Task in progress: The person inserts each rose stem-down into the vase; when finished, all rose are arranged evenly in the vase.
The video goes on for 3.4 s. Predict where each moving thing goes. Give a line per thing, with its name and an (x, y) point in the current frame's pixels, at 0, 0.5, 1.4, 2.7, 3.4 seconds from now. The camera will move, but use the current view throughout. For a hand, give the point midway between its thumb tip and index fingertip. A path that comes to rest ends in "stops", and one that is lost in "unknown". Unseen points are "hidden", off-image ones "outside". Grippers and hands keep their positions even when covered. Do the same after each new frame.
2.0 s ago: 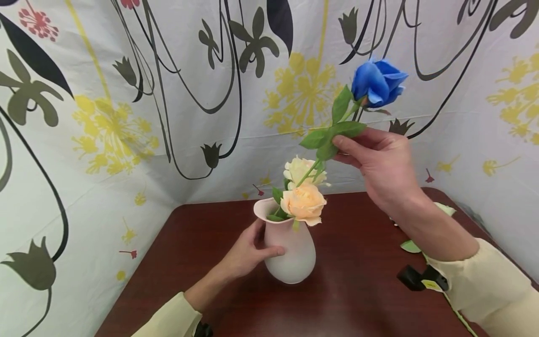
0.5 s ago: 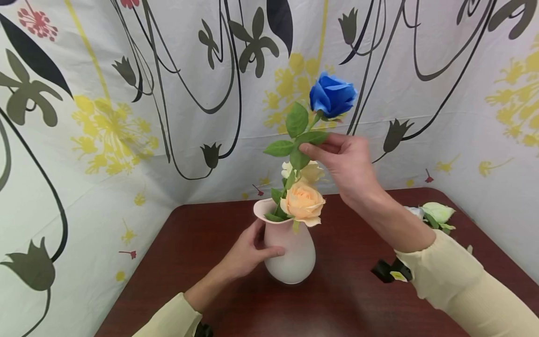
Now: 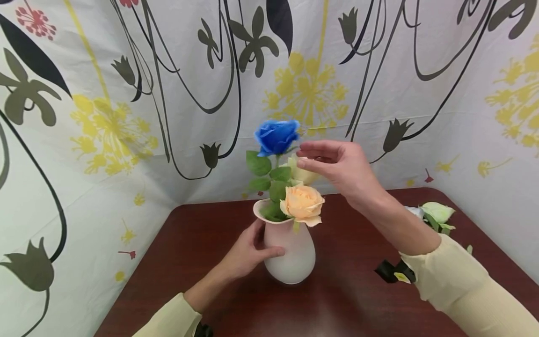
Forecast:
blue rose: (277, 153) (269, 162) stops
white rose: (415, 214) (415, 214) (415, 214) (415, 214) (418, 247)
right hand: (303, 155) (324, 147) (397, 169) unknown

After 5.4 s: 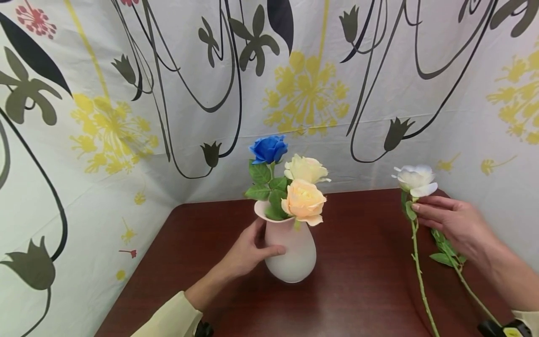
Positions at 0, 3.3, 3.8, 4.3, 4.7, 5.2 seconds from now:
white rose: hidden hidden hidden hidden (386, 120) (362, 121)

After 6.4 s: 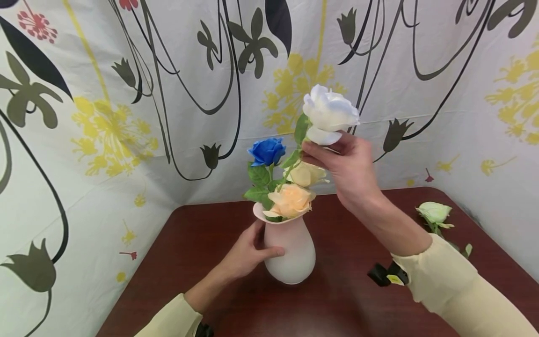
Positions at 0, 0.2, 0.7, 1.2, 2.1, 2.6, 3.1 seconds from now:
white rose: (312, 136) (305, 136) (285, 134) (269, 136) (268, 133) (255, 163) (252, 170)
right hand: (313, 138) (306, 139) (287, 136) (273, 142) (271, 143) (269, 170) (295, 152)

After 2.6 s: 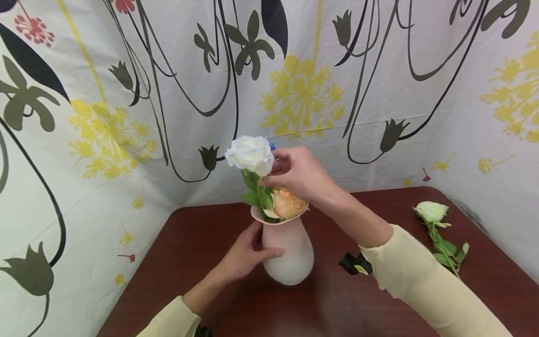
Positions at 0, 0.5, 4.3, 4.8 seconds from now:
right hand: (266, 171) (291, 153) unknown

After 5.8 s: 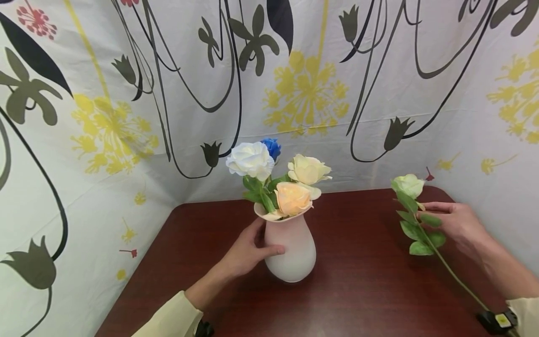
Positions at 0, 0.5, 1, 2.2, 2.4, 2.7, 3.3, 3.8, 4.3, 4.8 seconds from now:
light green rose: (419, 222) (417, 212) (413, 200) (427, 168) (432, 161) (443, 147) (437, 129) (416, 125) (405, 125) (376, 135)
right hand: (419, 210) (419, 201) (422, 191) (439, 154) (443, 148) (454, 134) (458, 112) (430, 110) (401, 121) (359, 140)

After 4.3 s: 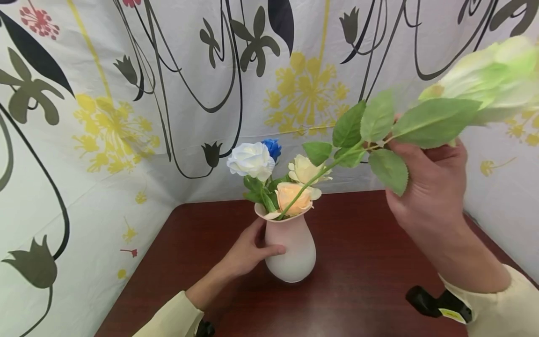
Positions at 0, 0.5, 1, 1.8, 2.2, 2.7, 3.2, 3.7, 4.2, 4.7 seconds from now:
light green rose: (404, 126) (376, 136) (369, 129) (311, 128) (291, 143) (240, 199) (237, 203) (227, 209) stops
right hand: (401, 122) (359, 140) (354, 132) (307, 135) (292, 151) (286, 180) (263, 197) (251, 205) (264, 202) (276, 195)

